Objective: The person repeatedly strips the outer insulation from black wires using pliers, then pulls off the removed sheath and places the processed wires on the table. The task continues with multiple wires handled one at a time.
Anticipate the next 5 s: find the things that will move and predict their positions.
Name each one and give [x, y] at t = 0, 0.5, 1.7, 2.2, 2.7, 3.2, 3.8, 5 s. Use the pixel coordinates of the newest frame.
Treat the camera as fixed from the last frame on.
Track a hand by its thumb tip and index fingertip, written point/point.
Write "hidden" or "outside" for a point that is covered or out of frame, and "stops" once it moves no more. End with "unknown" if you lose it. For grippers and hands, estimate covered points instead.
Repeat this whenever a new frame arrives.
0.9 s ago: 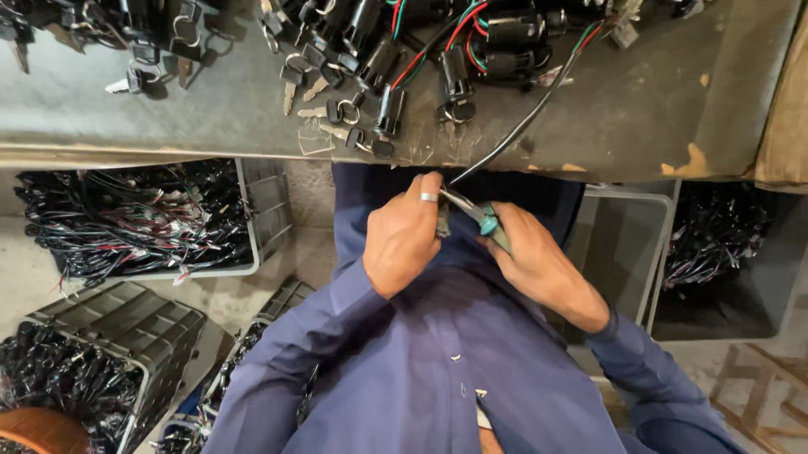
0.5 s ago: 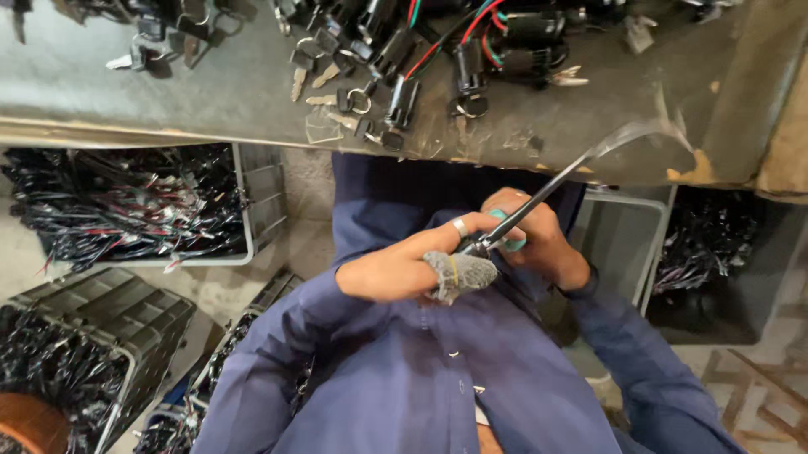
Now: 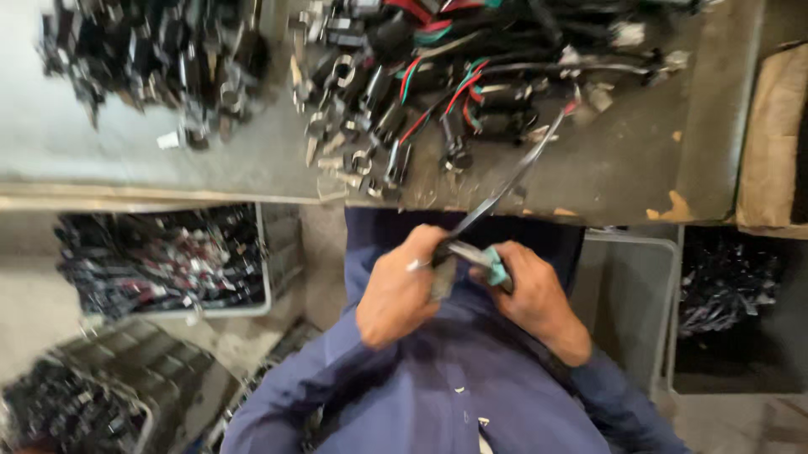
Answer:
teal-handled needle-nose pliers: [487, 262] [526, 154] [561, 134] [561, 134] [561, 134] [561, 134] [561, 134] [569, 161]
black ignition switch with cable: [477, 214] [443, 116] hidden hidden hidden hidden hidden hidden
black ignition switch with cable: [454, 131] hidden [587, 245] [528, 237] [543, 238] [550, 240] [504, 192] [496, 134]
left hand: [433, 270]/[435, 226] [411, 136]/[409, 84] [528, 284]/[534, 258] [489, 270]/[497, 256] [494, 257]/[498, 230] [494, 257]/[500, 229] [470, 233]/[466, 216] [454, 182]/[454, 175]
right hand: [486, 270]/[491, 252] [535, 184]/[551, 146] [806, 160]/[738, 192] [568, 214]/[537, 213] [508, 248]/[525, 215] [504, 247]/[525, 202] [496, 251]/[494, 220] [561, 186]/[603, 159]

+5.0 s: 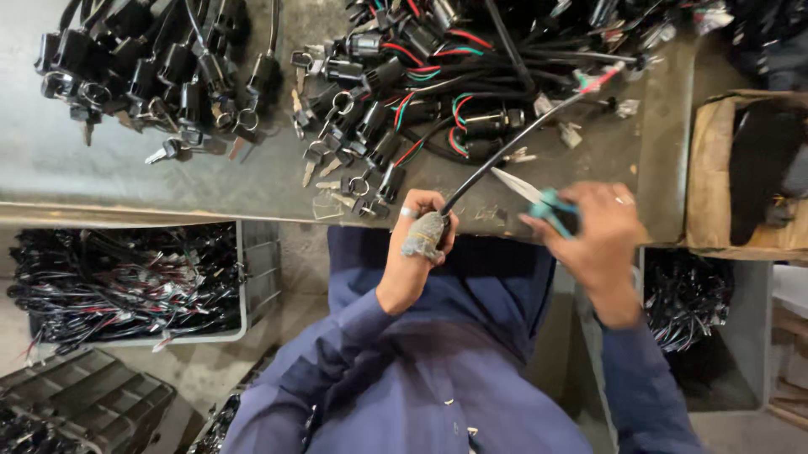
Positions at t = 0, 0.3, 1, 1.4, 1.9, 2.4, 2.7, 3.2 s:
teal-handled needle-nose pliers: [540, 202] [492, 278] [496, 275] [502, 269] [495, 267] [492, 271] [492, 268] [484, 264]
black ignition switch with cable: [477, 177] [496, 217] [511, 265] [473, 217] [479, 222] [479, 217] [478, 219] [473, 216]
left hand: [439, 218]/[439, 211] [463, 252]/[459, 224] [474, 297]/[473, 256] [460, 285]/[464, 245] [464, 273]/[460, 264] [458, 276]/[458, 257] [461, 272]/[458, 255] [456, 268]/[450, 256]
right hand: [533, 223]/[567, 201] [487, 308]/[487, 268] [506, 286]/[493, 252] [519, 291]/[499, 245] [515, 289]/[499, 258] [510, 287]/[495, 258] [506, 284]/[489, 251] [498, 281]/[485, 257]

